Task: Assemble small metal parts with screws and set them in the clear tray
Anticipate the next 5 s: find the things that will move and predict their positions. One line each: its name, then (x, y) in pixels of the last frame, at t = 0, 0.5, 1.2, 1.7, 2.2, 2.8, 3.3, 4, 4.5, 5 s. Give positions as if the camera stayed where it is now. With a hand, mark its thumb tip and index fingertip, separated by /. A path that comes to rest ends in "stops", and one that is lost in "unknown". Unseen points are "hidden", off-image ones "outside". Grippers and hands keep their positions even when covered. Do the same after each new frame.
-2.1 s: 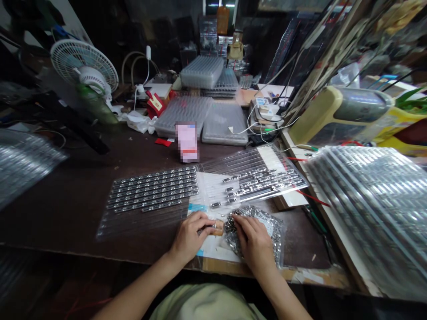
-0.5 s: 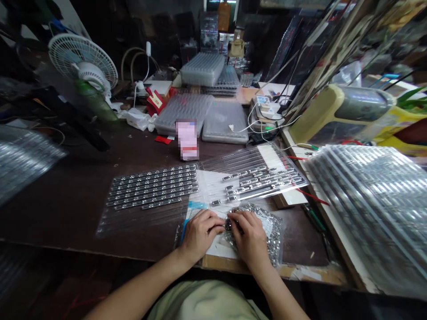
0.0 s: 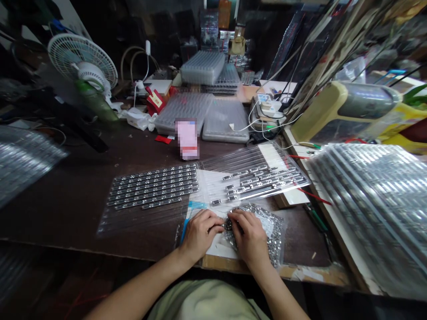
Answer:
small dark metal part: (215, 203) (215, 203) (214, 203) (204, 219) (208, 226) (200, 217) (200, 214) (192, 203) (186, 196) (176, 199)
left hand: (221, 225)/(225, 224) (203, 203)/(204, 202) (219, 201)/(217, 203) (211, 220)/(214, 215) (214, 225)/(219, 222) (206, 215)/(209, 215) (206, 213)/(208, 212) (222, 225)/(224, 226) (195, 194)/(194, 194) (180, 198)/(181, 196)
right hand: (234, 219)/(228, 216) (219, 223)/(219, 224) (232, 224)/(231, 215) (238, 221)/(236, 220) (237, 223)/(232, 221) (214, 222)/(212, 217) (222, 215)/(223, 218) (235, 218)/(228, 214) (214, 224)/(216, 225) (224, 218)/(221, 214)

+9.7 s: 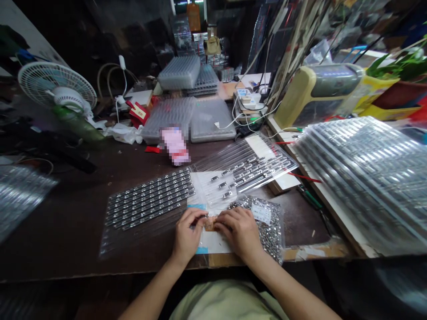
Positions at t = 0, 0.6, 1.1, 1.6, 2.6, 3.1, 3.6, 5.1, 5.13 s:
small dark metal part: (215, 179) (215, 179) (215, 179) (215, 179) (212, 176) (188, 216) (196, 220) (201, 222) (198, 219)
left hand: (206, 217)/(209, 215) (205, 216)/(208, 214) (223, 223)/(226, 220) (223, 225)/(226, 222) (216, 177)/(214, 178) (195, 217)/(196, 213) (203, 219)/(205, 216) (208, 218)/(211, 216) (206, 216)/(208, 215)
right hand: (217, 221)/(218, 222) (228, 221)/(226, 221) (231, 219)/(231, 222) (232, 216)/(232, 222) (231, 217)/(228, 219) (212, 222)/(212, 222) (227, 219)/(225, 211) (217, 221)/(216, 221) (215, 221)/(215, 222)

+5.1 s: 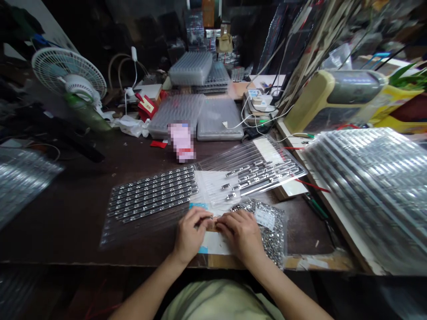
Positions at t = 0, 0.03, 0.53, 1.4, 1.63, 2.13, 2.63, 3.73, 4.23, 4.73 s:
small dark metal part: (225, 187) (225, 187) (225, 187) (225, 187) (225, 187) hidden hidden (202, 220) (209, 224) (203, 217)
left hand: (210, 218)/(213, 216) (208, 216)/(211, 214) (207, 214)/(210, 212) (224, 225)/(228, 223) (225, 224)/(229, 225) unknown
right hand: (219, 221)/(218, 222) (218, 222)/(217, 222) (227, 220)/(224, 217) (234, 219)/(229, 216) (236, 218)/(231, 218) (227, 217)/(228, 217) (220, 220)/(222, 217) (237, 219)/(232, 216) (237, 220)/(231, 215) (217, 222)/(219, 223)

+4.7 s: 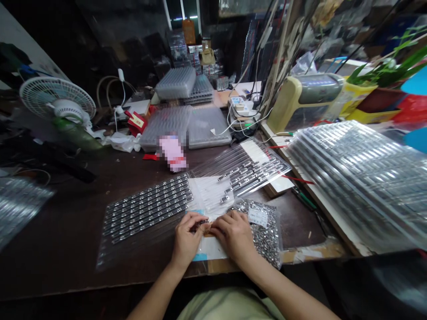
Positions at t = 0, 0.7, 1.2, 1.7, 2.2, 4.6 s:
small dark metal part: (199, 223) (200, 221) (194, 215) (189, 210) (184, 206) hidden
small dark metal part: (224, 199) (224, 199) (224, 199) (224, 199) (224, 199) (194, 208)
left hand: (207, 222)/(208, 219) (208, 219)/(210, 218) (223, 228)/(224, 224) (215, 220)/(216, 218) (188, 204)/(190, 201) (194, 218)/(196, 211)
right hand: (212, 227)/(215, 228) (228, 225)/(228, 226) (235, 222)/(234, 226) (229, 223)/(226, 222) (213, 228)/(216, 230) (227, 224)/(229, 225)

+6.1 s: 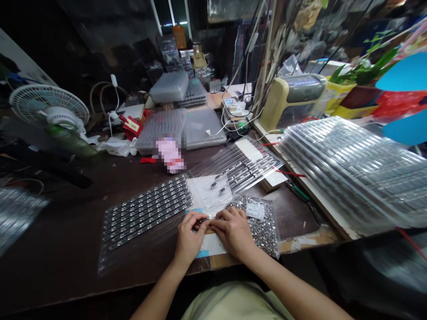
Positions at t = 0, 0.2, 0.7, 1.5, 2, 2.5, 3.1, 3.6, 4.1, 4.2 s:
small dark metal part: (199, 222) (200, 223) (197, 220) (193, 209) (191, 203) (184, 207) hidden hidden hidden hidden
small dark metal part: (214, 186) (214, 186) (214, 186) (214, 186) (214, 186) (214, 186) (209, 186) (194, 211) (205, 228) (206, 229)
left hand: (206, 220)/(208, 218) (206, 220)/(208, 219) (205, 217)/(207, 216) (221, 226)/(224, 223) (197, 200)/(197, 199) (190, 203)/(192, 199) (212, 187)/(211, 186) (202, 211)/(205, 207) (211, 225)/(214, 222) (212, 226)/(215, 222)
right hand: (212, 225)/(208, 223) (214, 224)/(210, 220) (228, 220)/(229, 222) (227, 217)/(227, 220) (225, 220)/(224, 222) (211, 224)/(212, 225) (234, 213)/(230, 208) (226, 216)/(226, 217) (230, 215)/(228, 217) (229, 216)/(226, 218)

